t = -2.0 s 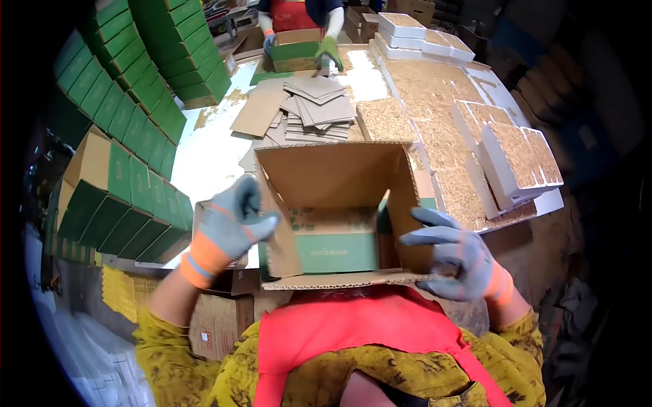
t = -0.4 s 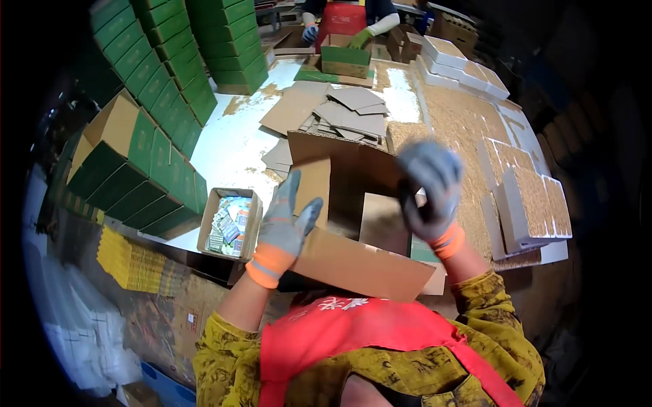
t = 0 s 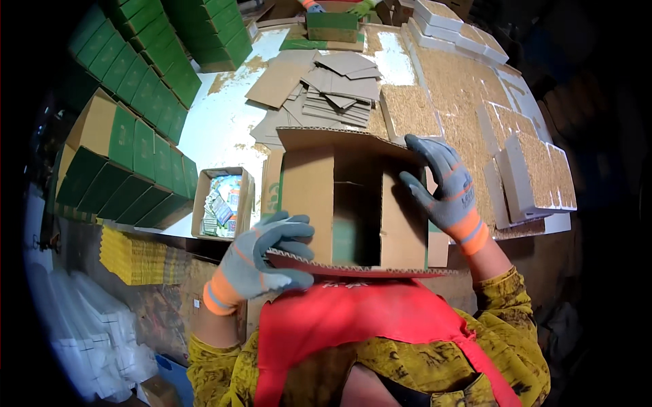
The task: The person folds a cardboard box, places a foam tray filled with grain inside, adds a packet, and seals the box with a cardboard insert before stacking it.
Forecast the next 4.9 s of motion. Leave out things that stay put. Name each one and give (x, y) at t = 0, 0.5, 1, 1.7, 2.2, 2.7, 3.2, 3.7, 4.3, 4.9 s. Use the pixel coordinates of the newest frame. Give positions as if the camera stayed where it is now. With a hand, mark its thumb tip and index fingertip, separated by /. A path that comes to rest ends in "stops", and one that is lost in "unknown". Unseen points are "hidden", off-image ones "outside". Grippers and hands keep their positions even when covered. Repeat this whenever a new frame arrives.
green and brown cardboard box: (357, 209) (350, 213) (361, 170) (325, 197) (319, 200) (318, 201) (320, 211) (321, 202) (343, 211) (343, 211)
foam tray of grain: (410, 114) (410, 114) (409, 115) (409, 116) (406, 112) (407, 113) (402, 100) (403, 149) (340, 204) (342, 214)
left hand: (301, 280)/(307, 235) (302, 210)/(247, 169) (252, 196)/(233, 162) (250, 178)/(246, 171) (244, 184)/(239, 175) (248, 184)/(241, 176) (252, 183)/(242, 172) (276, 168)/(269, 151) (245, 191)/(239, 178) (220, 220)/(217, 214)
right hand: (413, 176)/(414, 141) (411, 222)/(399, 209) (463, 151)/(431, 154) (413, 132)/(413, 136) (416, 129)/(412, 132) (416, 130)/(414, 136) (426, 112)/(418, 115) (493, 159)/(475, 147) (405, 188)/(405, 160) (388, 130)/(386, 138)

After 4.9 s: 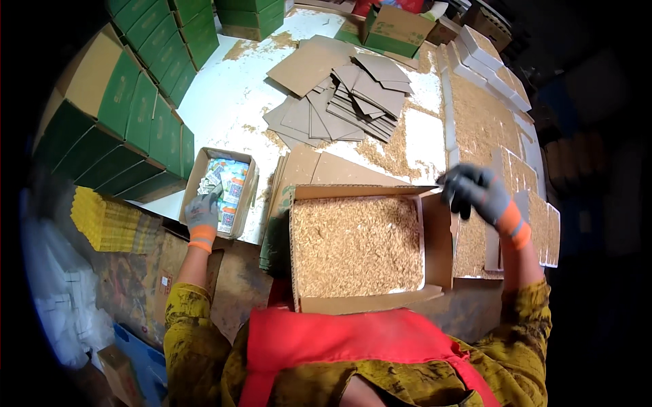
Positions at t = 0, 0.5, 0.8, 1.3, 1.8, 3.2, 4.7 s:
green and brown cardboard box: (367, 247) (367, 247) (367, 247) (367, 247) (367, 247) (386, 218) (76, 60)
green and brown cardboard box: (326, 175) (326, 175) (326, 175) (326, 175) (326, 175) (326, 175) (364, 219)
small printed packet: (209, 193) (235, 167) (305, 190) (345, 162) (372, 235) hidden hidden
flat cardboard insert: (379, 94) (375, 94) (414, 113) (434, 132) (500, 125) hidden hidden
left hand: (215, 204)/(213, 195) (225, 182)/(218, 174) (292, 206)/(300, 179) (339, 172)/(334, 158) (361, 252)/(379, 226) (339, 211)/(316, 181) (294, 193)/(269, 180)
right hand: (452, 179)/(444, 183) (351, 114)/(349, 85) (386, 142)/(380, 118) (427, 163)/(431, 148) (540, 160)/(534, 150) (441, 217)/(430, 198) (450, 222)/(471, 222)

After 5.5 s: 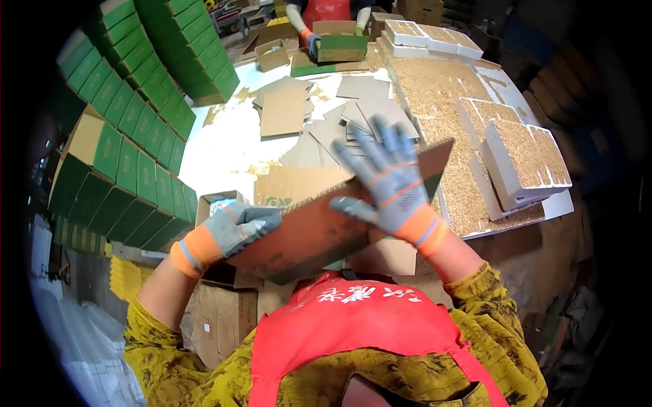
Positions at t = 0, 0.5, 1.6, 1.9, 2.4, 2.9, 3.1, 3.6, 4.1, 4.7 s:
green and brown cardboard box: (341, 219) (307, 218) (348, 202) (357, 168) (325, 189) (339, 189) (339, 190) (322, 194) (344, 188) (344, 188)
foam tray of grain: (517, 156) (517, 156) (517, 156) (517, 156) (517, 156) (514, 164) (515, 162) (378, 176) (353, 187) (342, 194)
left hand: (273, 226)/(280, 217) (258, 189)/(262, 175) (321, 161)/(298, 141) (272, 159)/(271, 140) (258, 183)/(253, 171) (280, 182)/(273, 161) (285, 178)/(283, 154) (295, 167)/(298, 168) (261, 174)/(262, 169) (217, 227)/(211, 225)
right hand: (340, 203)/(342, 142) (389, 255)/(391, 232) (408, 194)/(405, 169) (443, 149)/(427, 145) (413, 226)/(411, 206) (509, 197)/(522, 196) (522, 195)/(524, 193) (443, 208)/(453, 174) (403, 210)/(415, 208) (402, 113)/(402, 118)

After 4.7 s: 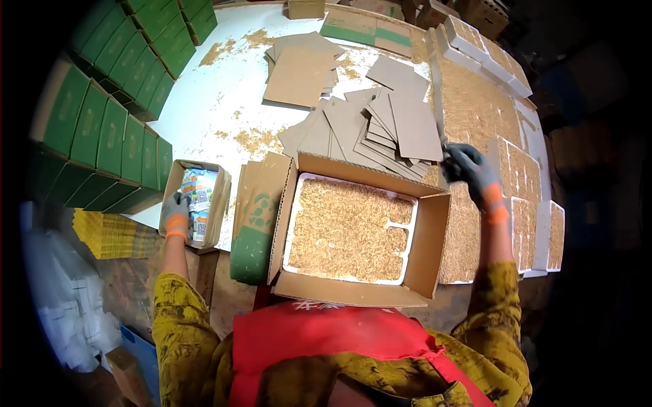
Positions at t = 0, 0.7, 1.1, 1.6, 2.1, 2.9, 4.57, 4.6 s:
green and brown cardboard box: (354, 232) (354, 232) (354, 232) (361, 224) (357, 214) hidden hidden hidden
green and brown cardboard box: (260, 219) (260, 219) (260, 219) (260, 219) (260, 219) (260, 219) (345, 203) (350, 208)
small printed packet: (188, 198) (357, 231) (357, 231) hidden hidden hidden hidden hidden
flat cardboard insert: (416, 127) (399, 97) (409, 110) (358, 223) (358, 221) hidden hidden hidden
left hand: (188, 199)/(182, 194) (296, 235)/(318, 204) (315, 233)/(288, 186) (284, 228)/(292, 199) (326, 226)/(302, 193) unknown
right hand: (453, 152)/(446, 152) (449, 141)/(441, 124) (446, 115)/(450, 111) (390, 272)/(377, 263) (389, 231)/(401, 207) outside (454, 213)/(453, 197) (455, 212)/(455, 196)

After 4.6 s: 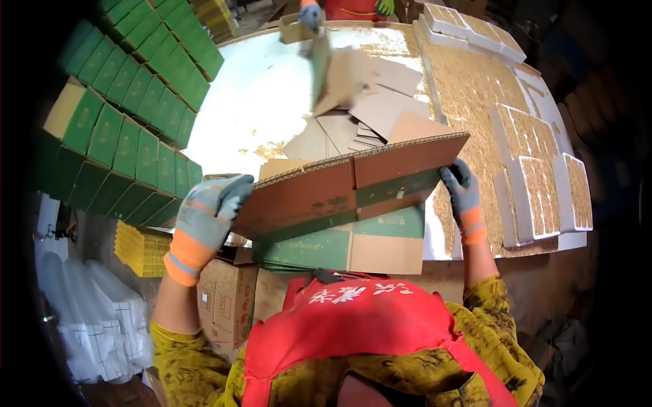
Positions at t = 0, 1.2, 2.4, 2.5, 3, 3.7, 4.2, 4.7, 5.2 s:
green and brown cardboard box: (346, 188) (328, 206) (323, 205) (322, 204) (331, 203) stops
foam tray of grain: (537, 198) (537, 198) (537, 198) (537, 198) (525, 203) (460, 173) (348, 194) (341, 207) (341, 207)
small printed packet: hidden hidden hidden hidden hidden hidden hidden (220, 199) (208, 220)
flat cardboard insert: (418, 127) (418, 127) (418, 127) (418, 127) (418, 127) (418, 127) (418, 127) (418, 127) (406, 140)
left hand: (234, 195)/(246, 179) (304, 208)/(313, 206) (254, 167)/(266, 156) (256, 175)/(264, 162) (262, 185)/(264, 174) (278, 172)/(279, 164) (270, 173)/(274, 166) (230, 204)/(221, 202) (202, 213)/(199, 216)
right hand: (443, 171)/(442, 157) (365, 270)/(357, 251) (403, 258)/(414, 232) (432, 240)/(450, 213) (537, 242)/(536, 240) (512, 250)/(509, 230) (390, 217)/(401, 190) (412, 175)/(414, 172) (444, 160)/(428, 145)

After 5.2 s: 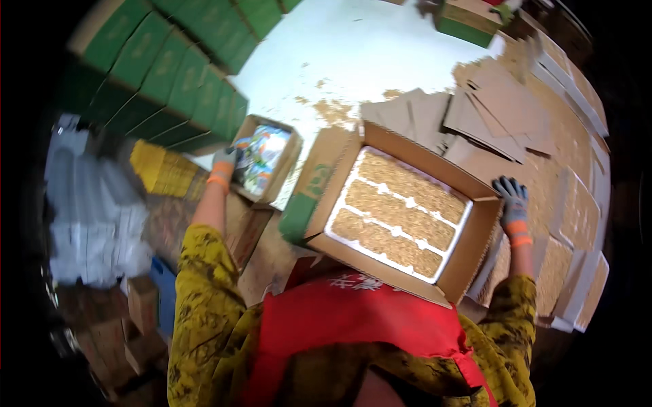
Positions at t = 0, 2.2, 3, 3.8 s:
green and brown cardboard box: (314, 188) (314, 188) (314, 188) (411, 221)
left hand: (239, 149)/(235, 151) (69, 84)/(80, 73) (131, 123)/(119, 106) (301, 170)/(311, 144)

